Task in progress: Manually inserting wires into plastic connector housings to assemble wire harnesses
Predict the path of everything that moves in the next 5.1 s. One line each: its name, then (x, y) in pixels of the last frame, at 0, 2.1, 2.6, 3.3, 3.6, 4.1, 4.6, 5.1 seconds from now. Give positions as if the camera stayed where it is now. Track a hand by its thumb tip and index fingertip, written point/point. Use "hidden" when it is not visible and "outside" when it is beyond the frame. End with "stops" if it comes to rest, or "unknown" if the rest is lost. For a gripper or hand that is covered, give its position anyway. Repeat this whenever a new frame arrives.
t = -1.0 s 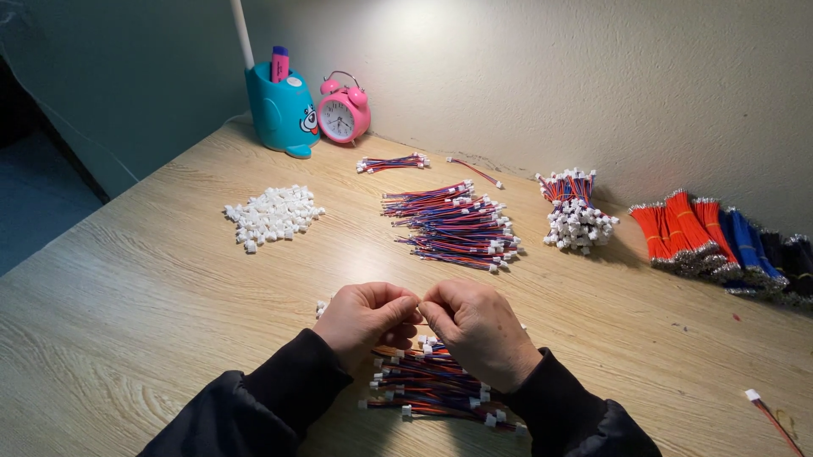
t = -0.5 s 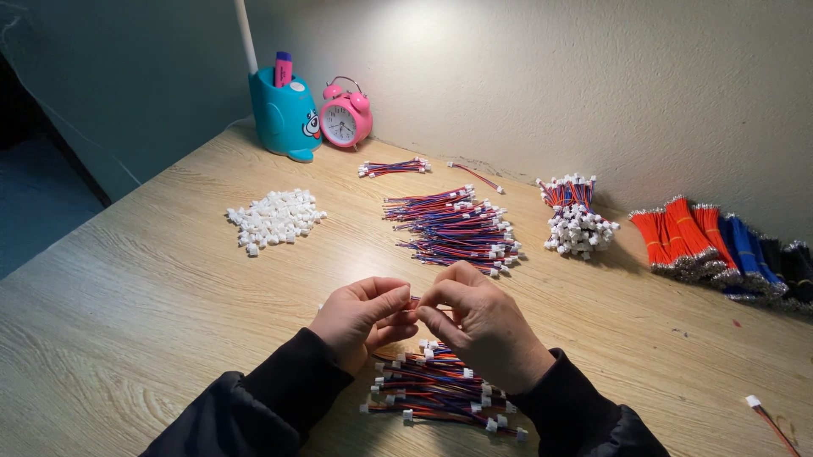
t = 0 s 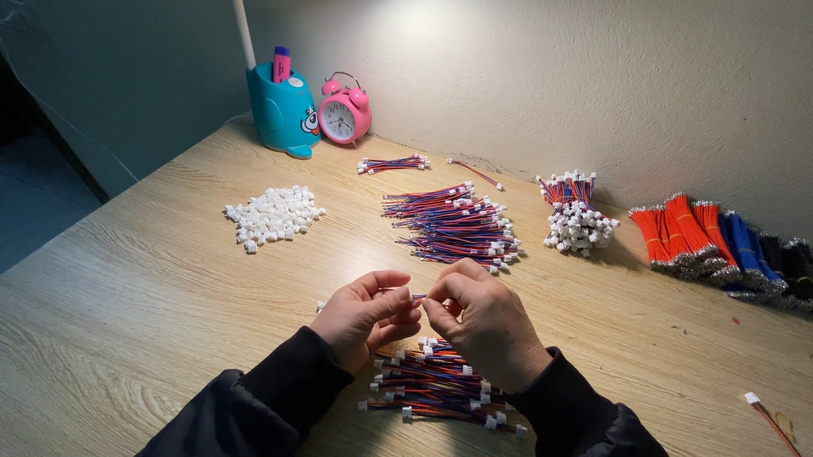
bunch of wire harnesses with white connectors: (436, 385) (436, 385) (436, 385) (436, 385) (436, 385) (423, 384) (428, 391) (461, 396)
red, blue and black wire harness: hidden hidden hidden (452, 268) (412, 252) (358, 277) (333, 358) (340, 382)
left hand: (406, 291)/(404, 280) (477, 272)/(480, 264) (481, 256)/(478, 257) (455, 281)/(461, 288) (414, 259)/(419, 261) (360, 292)/(356, 294) (340, 371)/(340, 353) (352, 395)/(355, 357)

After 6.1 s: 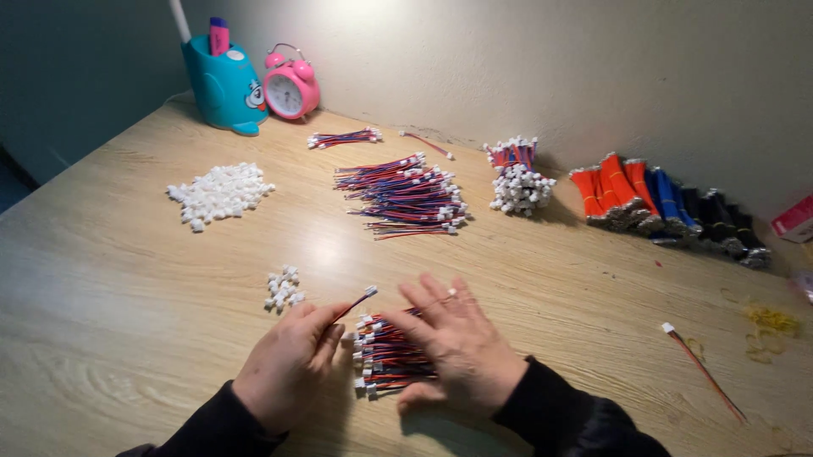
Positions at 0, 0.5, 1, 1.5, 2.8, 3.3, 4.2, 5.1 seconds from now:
bunch of wire harnesses with white connectors: (396, 349) (526, 269) (583, 286) stops
red, blue and black wire harness: (343, 312) (391, 267) (402, 276) (411, 276) (391, 278) (397, 295) stops
left hand: (343, 327)/(355, 302) (383, 273)/(396, 277) (398, 278)/(404, 280) (374, 278)/(372, 291) (373, 275)/(374, 281) (298, 262)/(299, 254) (333, 292)/(335, 259) (340, 267)/(333, 272)
right hand: (399, 405)/(388, 313) (529, 285)/(527, 255) (435, 274)/(433, 252) (450, 264)/(453, 277) (388, 282)/(386, 289) stops

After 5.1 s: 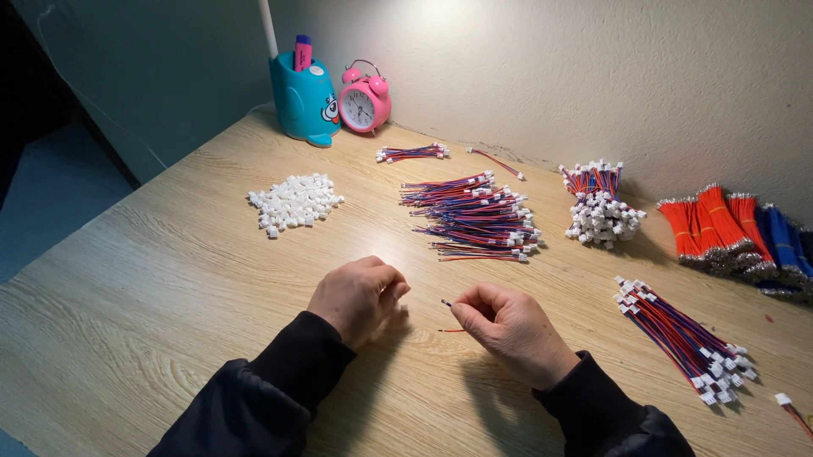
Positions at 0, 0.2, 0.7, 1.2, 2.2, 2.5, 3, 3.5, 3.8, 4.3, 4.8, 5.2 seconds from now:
small white connector housing: (403, 288) (403, 292) (428, 295) (436, 305) (438, 298) (435, 298) (440, 303) (438, 304) (440, 307) stops
left hand: (405, 286)/(398, 290) (401, 297)/(401, 293) (426, 294)/(426, 299) (436, 300)/(439, 303) (435, 298)/(441, 295) (430, 294)/(440, 289) (431, 297)/(441, 292) (430, 299)/(440, 294) (433, 301)/(442, 298) (437, 309)/(442, 305) stops

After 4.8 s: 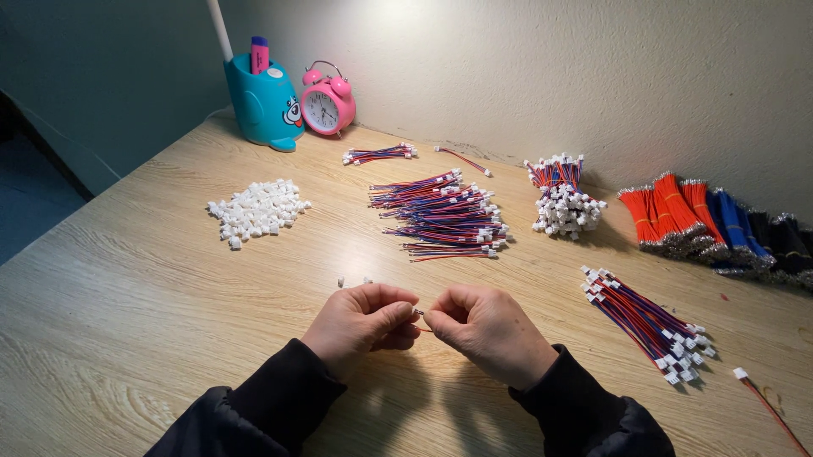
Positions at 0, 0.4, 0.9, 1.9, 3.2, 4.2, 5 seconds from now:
red, blue and black wire harness: (432, 325) (433, 327) (431, 323) (431, 324) (424, 306) (420, 309) (461, 333)
left hand: (409, 307)/(413, 301) (411, 312)/(415, 305) (411, 309)/(413, 305) (415, 309)/(418, 309) (402, 303)/(399, 285) (408, 307)/(404, 289) (397, 385)/(380, 393)
right hand: (428, 316)/(434, 331) (428, 316)/(433, 333) (428, 311)/(431, 329) (423, 311)/(431, 328) (419, 311)/(429, 316) (411, 310)/(427, 320) (490, 258)/(494, 253)

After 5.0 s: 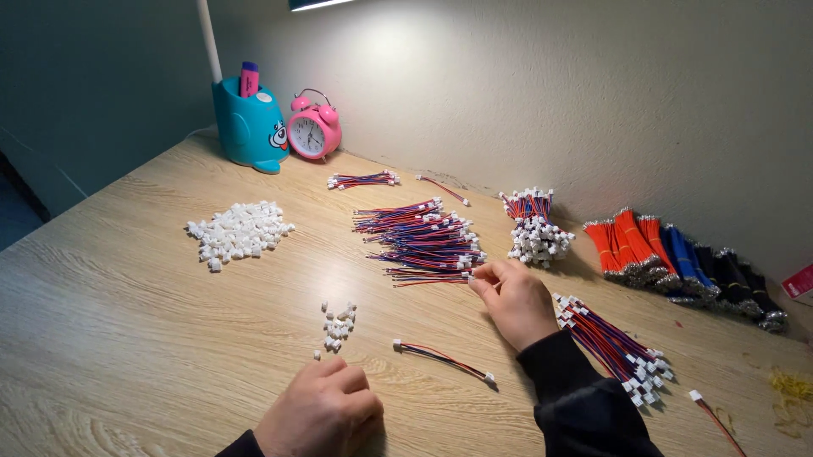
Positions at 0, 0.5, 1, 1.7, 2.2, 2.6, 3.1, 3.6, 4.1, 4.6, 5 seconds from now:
red, blue and black wire harness: (432, 282) (429, 281) (431, 292) (427, 300) (409, 318) (410, 310) (409, 314) (406, 308) (407, 314) (407, 316) (410, 324)
left hand: (380, 410)/(363, 419) (353, 330)/(348, 334) (422, 303)/(417, 274) (390, 310)/(395, 314) (403, 318)/(402, 327) (400, 313)/(399, 317) (399, 313)/(401, 318) (397, 309)/(396, 324) (397, 311)/(399, 310) (397, 309)/(396, 311) (320, 360)/(315, 342)
right hand: (471, 283)/(474, 279) (464, 287)/(476, 279) (468, 293)/(476, 285) (456, 306)/(455, 287) (413, 323)/(413, 327) (418, 314)/(422, 328) (413, 323)/(413, 331) (411, 310)/(414, 319) (411, 312)/(416, 325) (410, 312)/(417, 326) (410, 322)/(417, 336)

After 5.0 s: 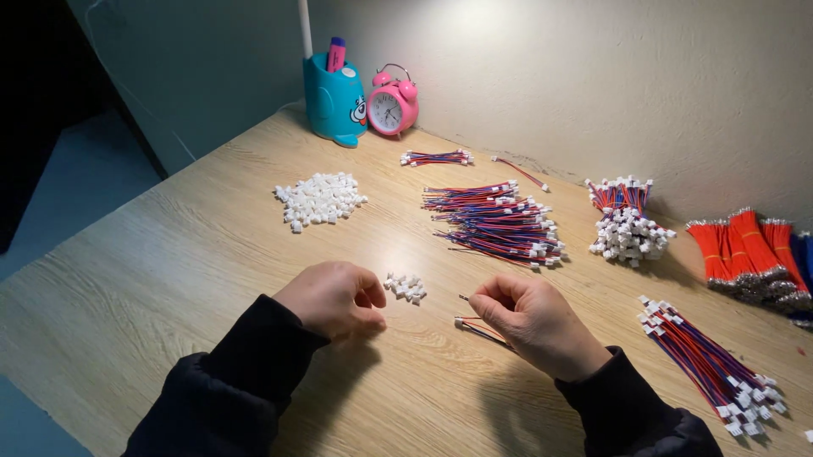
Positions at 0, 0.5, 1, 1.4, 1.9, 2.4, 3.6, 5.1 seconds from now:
small white connector housing: hidden (432, 287) (446, 295) (450, 299) (452, 301) (453, 302) (453, 304) (450, 298)
left hand: (382, 326)/(379, 309) (434, 284)/(424, 288) (442, 296)/(444, 290) (447, 303)/(446, 290) (446, 304)/(448, 295) (448, 304)/(451, 296) (446, 306)/(449, 298) (447, 298)/(449, 291)

